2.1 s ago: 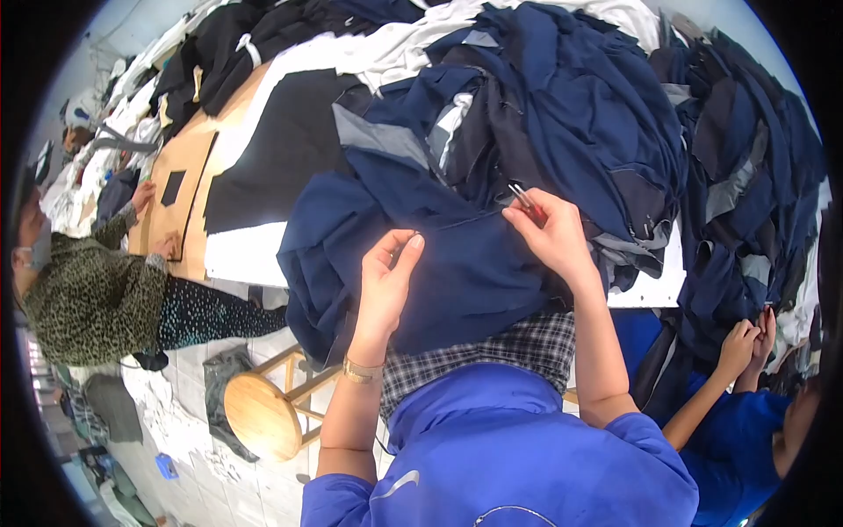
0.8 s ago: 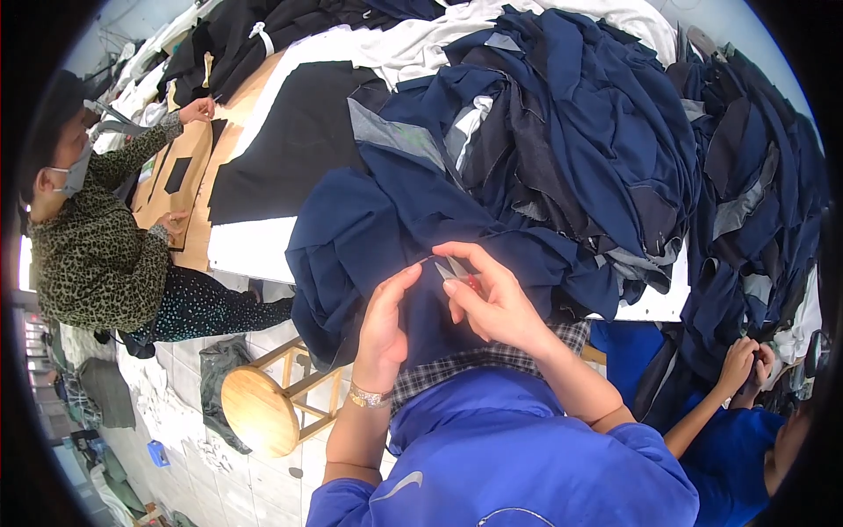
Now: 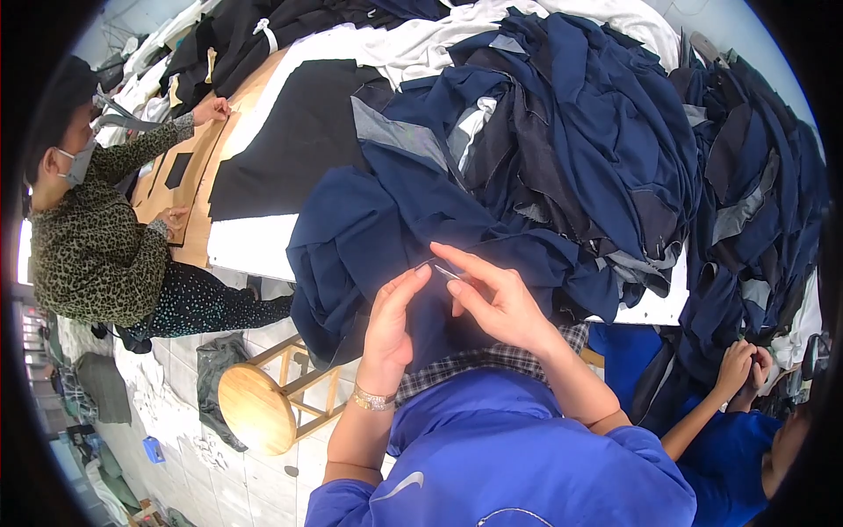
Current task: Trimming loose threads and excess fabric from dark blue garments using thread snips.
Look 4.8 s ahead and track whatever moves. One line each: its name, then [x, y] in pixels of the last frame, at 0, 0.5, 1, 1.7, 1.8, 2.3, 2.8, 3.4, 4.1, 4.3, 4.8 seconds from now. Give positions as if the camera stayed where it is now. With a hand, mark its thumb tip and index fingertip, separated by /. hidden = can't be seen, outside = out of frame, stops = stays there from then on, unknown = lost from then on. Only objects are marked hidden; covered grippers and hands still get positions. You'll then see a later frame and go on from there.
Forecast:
red-handled thread snips: [453, 277] [456, 276] [457, 279] [464, 284] [463, 284] [465, 284] [468, 286] [471, 295] [476, 292] [471, 297] [471, 300]
right hand: [455, 287]/[438, 244] [456, 288]/[440, 248] [458, 292]/[443, 247] [473, 287]/[455, 247] [472, 285]/[454, 248] [473, 283]/[454, 250] [475, 281]/[453, 250] [476, 288]/[454, 255] [479, 281]/[458, 250] [475, 289]/[454, 256] [474, 291]/[451, 260]

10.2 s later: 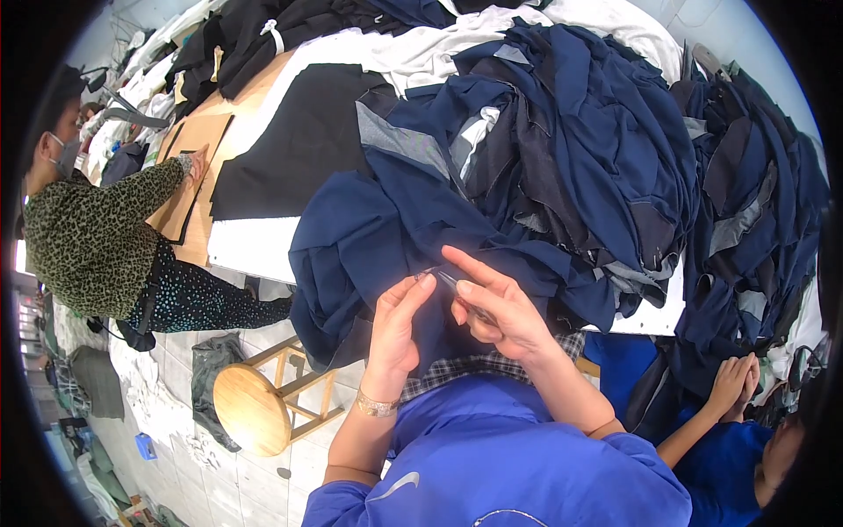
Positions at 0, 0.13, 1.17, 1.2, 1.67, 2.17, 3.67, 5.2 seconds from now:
red-handled thread snips: [462, 294] [462, 293] [463, 293] [463, 293] [467, 296] hidden [479, 268] [471, 262]

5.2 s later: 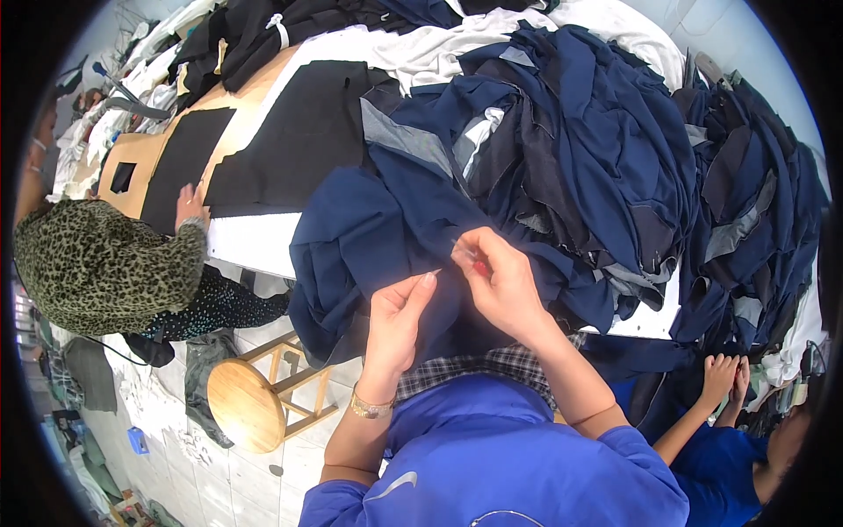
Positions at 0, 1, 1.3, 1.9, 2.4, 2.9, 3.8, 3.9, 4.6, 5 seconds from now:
red-handled thread snips: [477, 263] [464, 268] [471, 239] [453, 269] [452, 260] [471, 252] [470, 233] [481, 221] [491, 234] [450, 276]
left hand: [430, 279]/[444, 273] [442, 287]/[445, 272] [443, 290]/[444, 276] [436, 286]/[435, 267] [435, 289]/[435, 268] [434, 287]/[428, 268] [434, 285]/[426, 273] [434, 284]/[426, 273] [420, 275]/[413, 265] [425, 276]/[414, 245]
right hand: [464, 263]/[468, 251] [446, 270]/[449, 259] [448, 242]/[453, 243] [457, 276]/[474, 277] [459, 266]/[474, 267] [448, 254]/[450, 249] [445, 251]/[446, 260] [456, 236]/[453, 246] [455, 241]/[455, 244] [445, 271]/[443, 259]

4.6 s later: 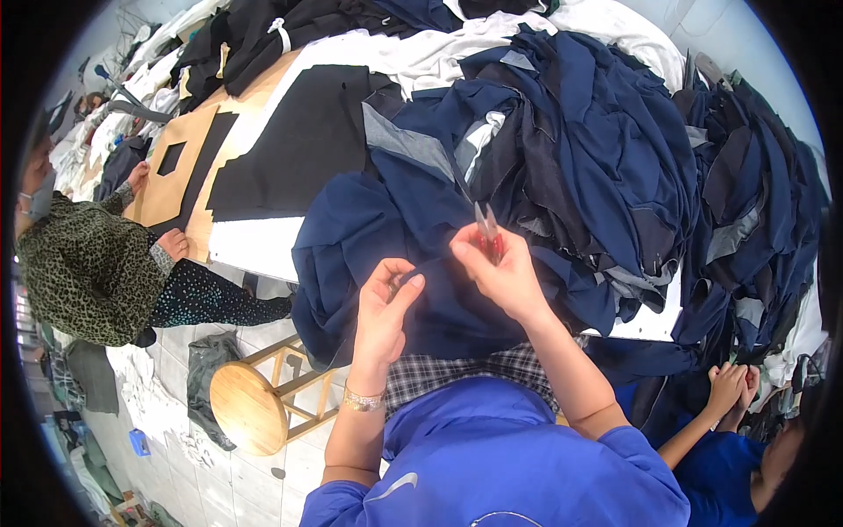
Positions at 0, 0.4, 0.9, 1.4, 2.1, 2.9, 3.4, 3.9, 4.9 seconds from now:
red-handled thread snips: [491, 237] [451, 280] [449, 276] [450, 273] [447, 278] [464, 275] [458, 277] [464, 275] [476, 278]
left hand: [421, 278]/[414, 269] [427, 280]/[415, 248] [426, 280]/[412, 243] [424, 280]/[411, 242] [424, 283]/[409, 244] [416, 283]/[418, 250] [419, 283]/[415, 248] [423, 283]/[417, 246] [430, 285]/[410, 244]
right hand: [456, 244]/[456, 248] [446, 274]/[444, 262] [449, 272]/[447, 260] [450, 273]/[447, 258] [445, 272]/[449, 259] [453, 285]/[477, 278] [448, 288]/[472, 277] [457, 287]/[478, 281] [451, 282]/[454, 262]

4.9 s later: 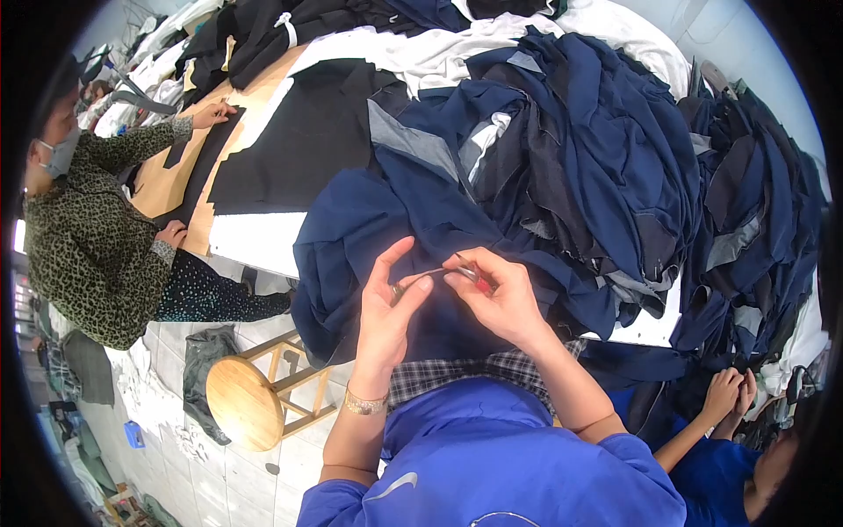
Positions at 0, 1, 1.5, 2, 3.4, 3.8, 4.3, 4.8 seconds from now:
red-handled thread snips: [477, 279] [462, 279] [470, 270] [502, 254] hidden [476, 252] [482, 253] [490, 252]
left hand: [431, 285]/[412, 243] [434, 283]/[405, 241] [429, 285]/[404, 238] [422, 284]/[401, 234] [429, 299]/[418, 273] [430, 310]/[430, 268] [427, 307]/[423, 270] [427, 307]/[421, 267]
right hand: [452, 283]/[455, 262] [451, 294]/[473, 287] [452, 282]/[473, 274] [476, 247]/[476, 232] [448, 342]/[436, 325] [456, 260]/[428, 253] [456, 267]/[442, 262] [458, 275]/[447, 259]

